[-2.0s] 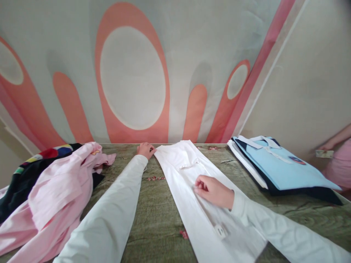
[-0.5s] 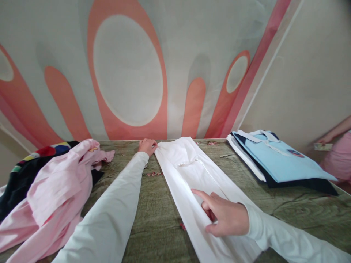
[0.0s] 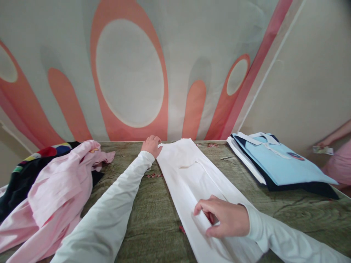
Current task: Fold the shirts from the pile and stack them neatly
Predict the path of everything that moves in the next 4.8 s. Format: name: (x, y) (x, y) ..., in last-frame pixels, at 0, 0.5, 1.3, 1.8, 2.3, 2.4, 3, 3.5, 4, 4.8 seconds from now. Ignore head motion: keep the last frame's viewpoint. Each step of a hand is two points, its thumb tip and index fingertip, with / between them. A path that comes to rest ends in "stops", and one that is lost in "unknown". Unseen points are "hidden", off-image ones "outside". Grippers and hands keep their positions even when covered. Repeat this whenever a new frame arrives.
white T-shirt with pink print: (201, 191) (200, 191) (188, 188) (187, 188) (187, 189) (187, 189) (187, 189) (188, 189) (187, 193) (187, 193)
left hand: (162, 148)/(161, 144) (181, 181)/(173, 166) (169, 177)/(169, 161) (171, 170)/(169, 161) (174, 174)/(173, 161) stops
right hand: (210, 237)/(196, 216) (209, 241)/(204, 226) (189, 150)/(190, 149) (184, 149)/(188, 148) (187, 144)/(186, 141) (187, 145)/(186, 142) (188, 144)/(187, 142) (180, 162)/(179, 158) (181, 165)/(180, 166) (178, 166)/(175, 157)

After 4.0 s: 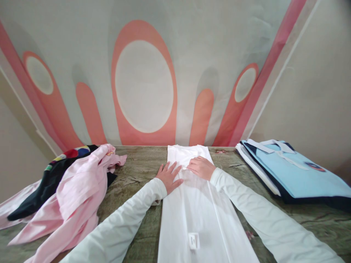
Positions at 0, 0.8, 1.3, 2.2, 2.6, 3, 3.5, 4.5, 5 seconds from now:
right hand: (189, 170)/(188, 171) (186, 171)/(183, 162) unknown

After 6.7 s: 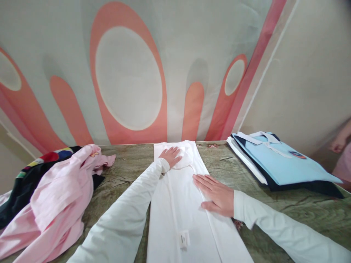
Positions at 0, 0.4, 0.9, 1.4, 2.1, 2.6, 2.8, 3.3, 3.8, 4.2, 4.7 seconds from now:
white T-shirt with pink print: (184, 191) (184, 191) (184, 191) (184, 191) (184, 191) (184, 191) (184, 191) (184, 191) (186, 196) (185, 196) (194, 210)
left hand: (181, 159)/(181, 151) (177, 152)/(178, 148) (167, 175)/(166, 164) (170, 180)/(168, 167) (169, 188)/(170, 174) outside/(173, 231) outside/(174, 234) outside/(167, 231) outside/(161, 257) (153, 252)/(170, 232) (149, 243)/(159, 225)
right hand: (201, 208)/(193, 183) (211, 243)/(195, 205) (207, 231)/(194, 205) (207, 215)/(198, 188) (210, 223)/(200, 195) (209, 222)/(199, 195) (212, 231)/(201, 200) (244, 256)/(224, 232) (247, 261)/(226, 258) (231, 224)/(216, 219) (241, 215)/(234, 220)

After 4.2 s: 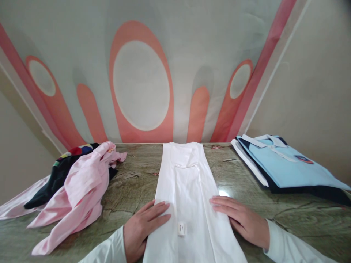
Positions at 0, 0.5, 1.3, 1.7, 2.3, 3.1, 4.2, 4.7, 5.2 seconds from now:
white T-shirt with pink print: (188, 191) (194, 202) (190, 174) (191, 173) (191, 170) (191, 170) (190, 169) (190, 169) (189, 161)
left hand: (158, 232)/(172, 218) (155, 219)/(163, 209) (174, 158)/(175, 153) (173, 155)/(175, 152) (170, 151)/(170, 150) (170, 156)/(172, 148) (196, 189)/(196, 174) (176, 170)/(175, 160) (173, 151)/(170, 145)
right hand: (227, 216)/(213, 211) (234, 206)/(228, 212) (209, 157)/(210, 154) (209, 154)/(208, 150) (209, 151)/(208, 148) (207, 153)/(207, 150) (209, 153)/(209, 149) (204, 154)/(206, 149) (203, 148)/(205, 141)

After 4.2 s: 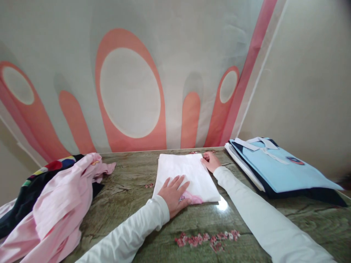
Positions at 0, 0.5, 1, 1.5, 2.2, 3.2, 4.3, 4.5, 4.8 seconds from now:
white T-shirt with pink print: (185, 178) (185, 177) (183, 169) (180, 162) (180, 204) (182, 202) (180, 194) stops
left hand: (191, 202)/(190, 184) (170, 181)/(168, 170) (167, 160)/(163, 153) (164, 149)/(168, 147) (173, 193)/(178, 182) (182, 170)/(179, 167) (155, 158)/(158, 156) (173, 158)/(174, 162) (173, 153)/(176, 164)
right hand: (204, 160)/(204, 155) (199, 160)/(200, 155) (197, 154)/(199, 147) (202, 145)/(199, 144) (219, 230)/(204, 220) (185, 181)/(185, 178) (187, 170)/(188, 176) (189, 165)/(190, 172) (186, 166)/(186, 172)

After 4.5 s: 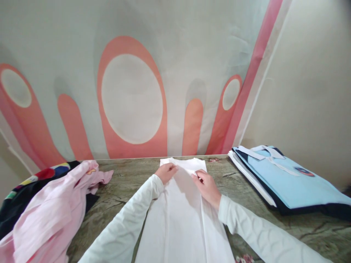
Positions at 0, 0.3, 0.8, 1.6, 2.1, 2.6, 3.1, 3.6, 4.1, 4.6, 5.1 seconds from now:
left hand: (176, 167)/(176, 171) (175, 161)/(178, 173) (175, 173)/(175, 173) (175, 173)/(175, 174) (189, 184)/(189, 172) (206, 201)/(206, 189) (180, 179)/(177, 171) (183, 184)/(177, 165) (177, 173)/(175, 166) (181, 177)/(183, 169) (203, 203)/(206, 188)
right hand: (193, 176)/(194, 183) (191, 176)/(190, 183) (197, 168)/(194, 166) (200, 157)/(197, 156) (197, 159)/(197, 157) (207, 163)/(203, 163) (204, 170)/(199, 165) (206, 168)/(201, 163) (204, 170)/(201, 163) stops

